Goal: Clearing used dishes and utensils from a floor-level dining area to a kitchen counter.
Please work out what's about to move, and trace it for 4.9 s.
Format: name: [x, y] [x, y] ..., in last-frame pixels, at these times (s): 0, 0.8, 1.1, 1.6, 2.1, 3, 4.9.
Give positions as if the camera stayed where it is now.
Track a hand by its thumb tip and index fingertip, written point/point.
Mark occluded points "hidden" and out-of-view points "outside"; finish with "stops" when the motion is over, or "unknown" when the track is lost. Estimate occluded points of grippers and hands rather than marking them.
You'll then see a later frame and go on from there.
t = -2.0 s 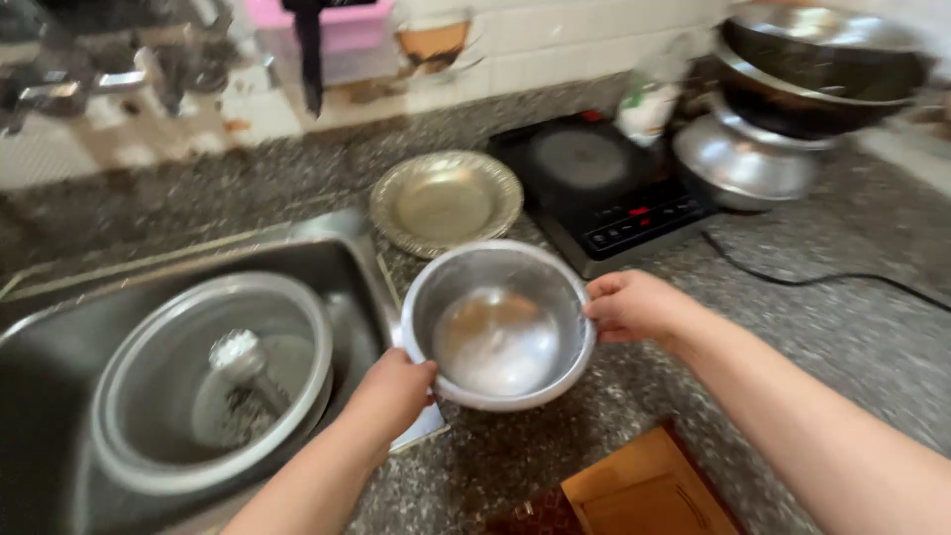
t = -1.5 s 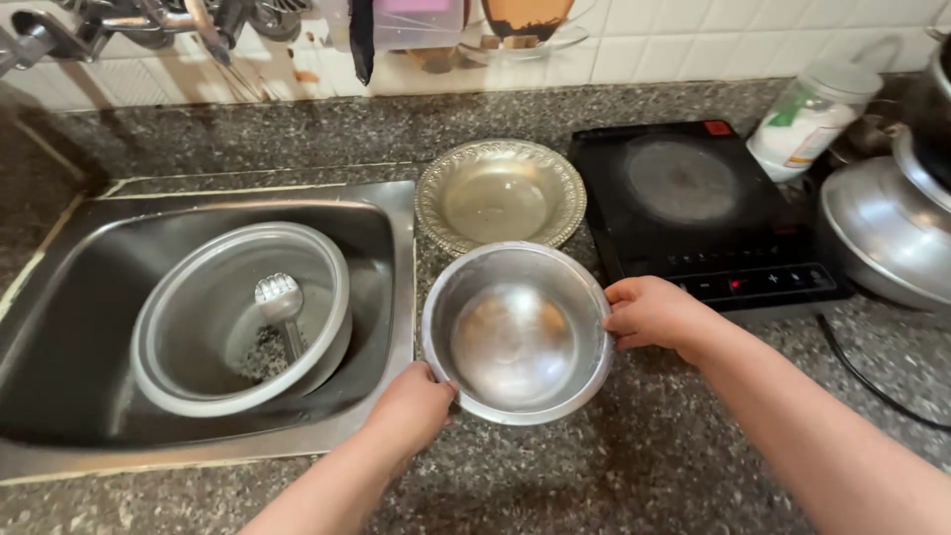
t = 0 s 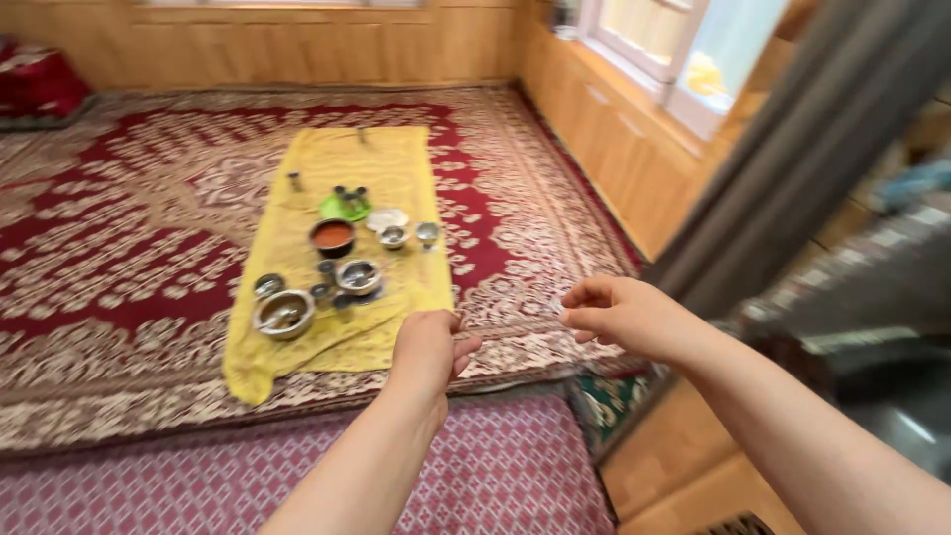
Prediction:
gravy-stained steel pot: [284, 314] [284, 314] [284, 314] [284, 314] [284, 314] [290, 321] [261, 320]
left hand: [451, 319]/[458, 313] [202, 271]/[206, 270] [190, 279]/[199, 283] [224, 319]/[220, 330] [279, 335]/[279, 342] [280, 344]/[276, 348] [250, 332]/[257, 338]
right hand: [565, 317]/[564, 313] [286, 197]/[288, 205] [266, 220]/[268, 226] [286, 287]/[287, 295] [286, 330]/[294, 340] [287, 338]/[292, 343] unknown

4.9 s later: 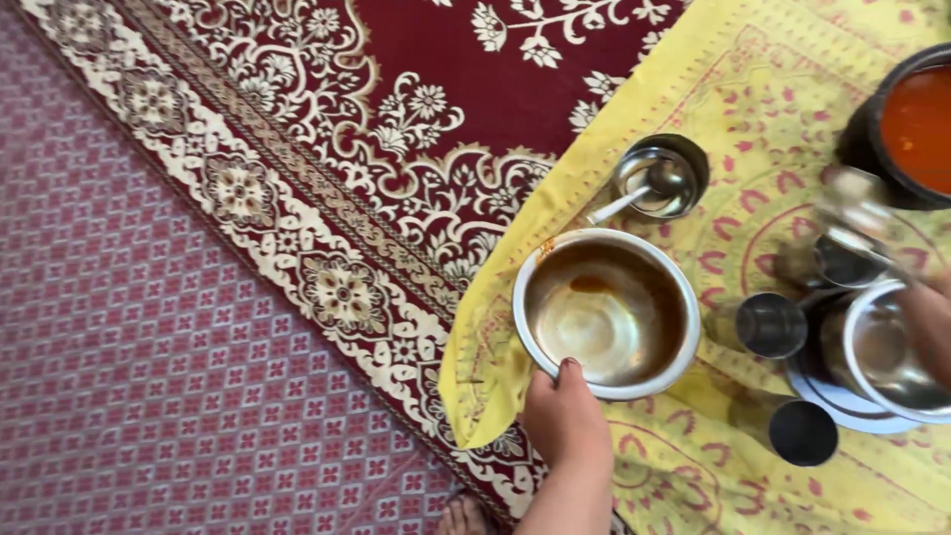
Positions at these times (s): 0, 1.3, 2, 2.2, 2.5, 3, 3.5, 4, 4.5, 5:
gravy-stained steel pot: [606, 314] [574, 335] [612, 276] outside hidden hidden hidden hidden hidden hidden
medium steel pot: [896, 349] [910, 330] outside outside hidden hidden hidden hidden hidden hidden
left hand: [566, 361]/[568, 372] [566, 383]/[570, 405] [562, 384]/[533, 402] outside/[821, 527] unknown

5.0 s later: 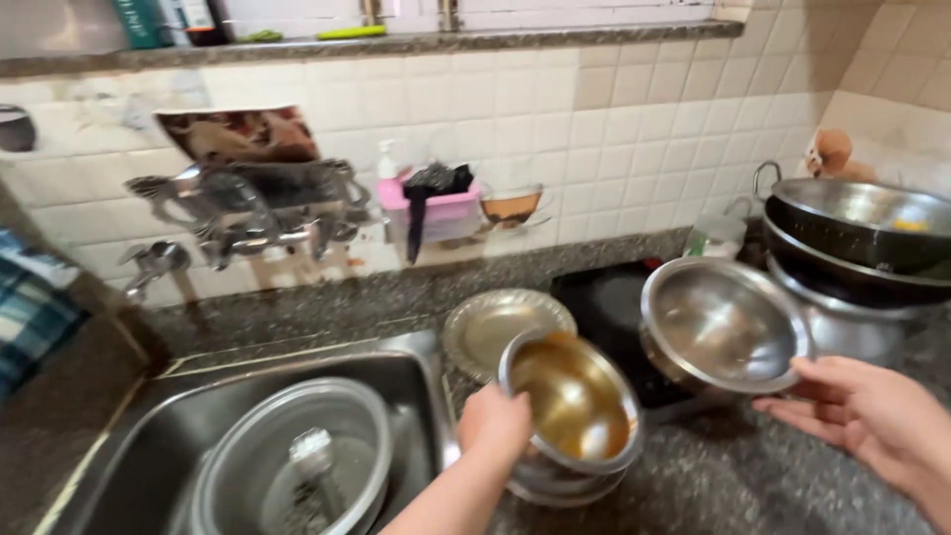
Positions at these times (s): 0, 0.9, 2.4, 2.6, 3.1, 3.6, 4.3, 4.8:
gravy-stained steel pot: [571, 403] [581, 452] hidden hidden hidden hidden hidden hidden
medium steel pot: [724, 327] [573, 388] hidden hidden hidden hidden hidden hidden
left hand: [526, 394]/[511, 408] [507, 387]/[517, 411] [214, 498]/[228, 512] outside unknown
right hand: [801, 355]/[784, 374] [624, 368]/[632, 380] [296, 459]/[336, 454] outside unknown

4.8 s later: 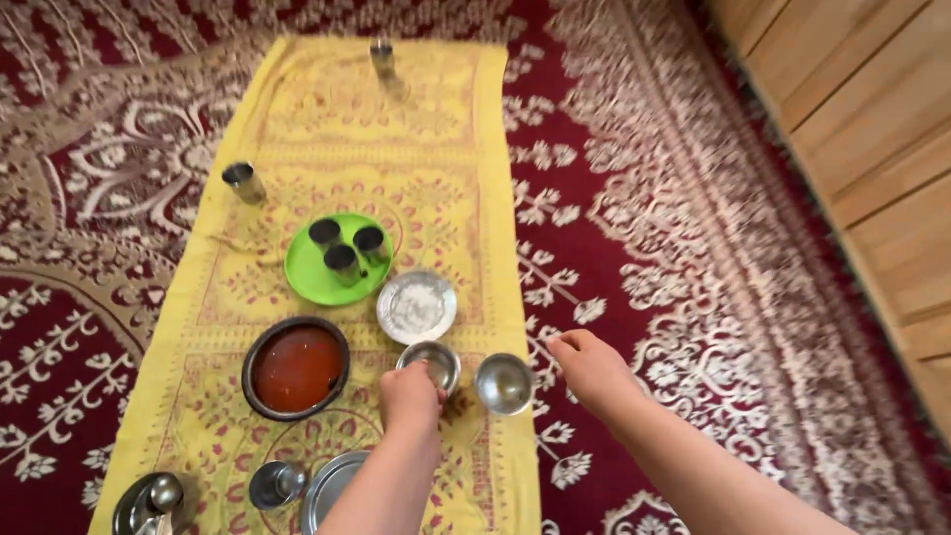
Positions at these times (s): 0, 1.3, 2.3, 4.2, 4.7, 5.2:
footed steel bowl: [504, 383] [533, 384] hidden hidden hidden hidden
left hand: [423, 362]/[429, 377] [429, 396]/[425, 409] unknown
right hand: [551, 342]/[557, 350] [560, 396]/[570, 402] unknown

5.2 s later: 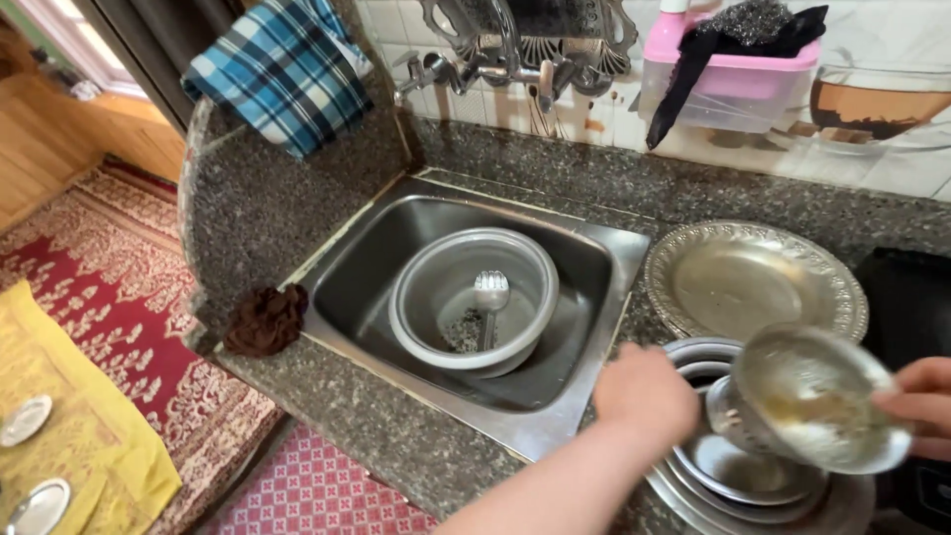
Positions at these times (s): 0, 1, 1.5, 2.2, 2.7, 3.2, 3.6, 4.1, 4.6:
left hand: [668, 387]/[652, 371] [438, 335]/[439, 337] outside outside outside outside outside outside outside
right hand: [869, 403]/[869, 395] [532, 280]/[544, 272] [18, 424]/[60, 421] outside outside unknown

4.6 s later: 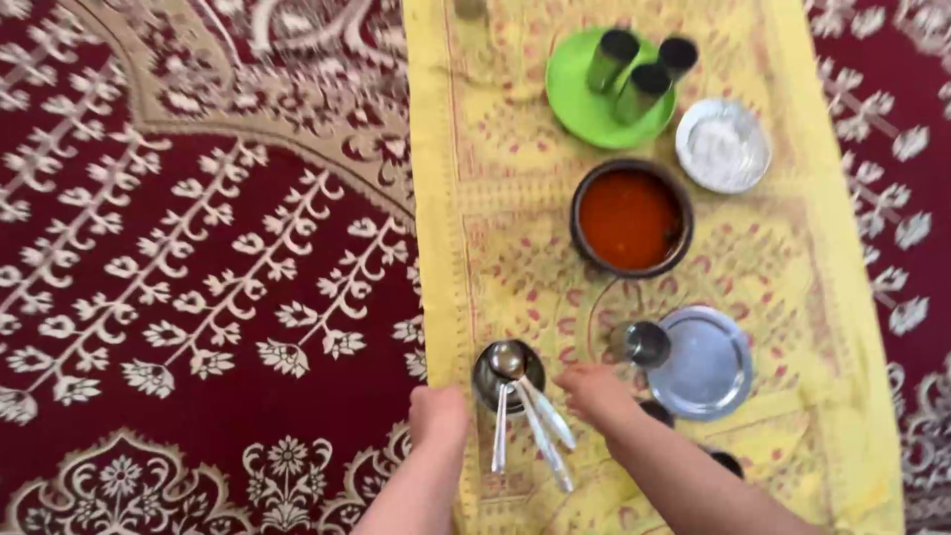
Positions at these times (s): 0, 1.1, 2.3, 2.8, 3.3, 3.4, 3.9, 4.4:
straight-sided steel bowl: [508, 376] [492, 365] hidden hidden hidden hidden hidden hidden
bunch of steel ladles: [523, 398] [513, 372] hidden hidden hidden hidden hidden hidden
left hand: [451, 387]/[443, 398] [475, 386]/[458, 373] unknown
right hand: [558, 378]/[558, 385] [514, 416]/[529, 427] unknown

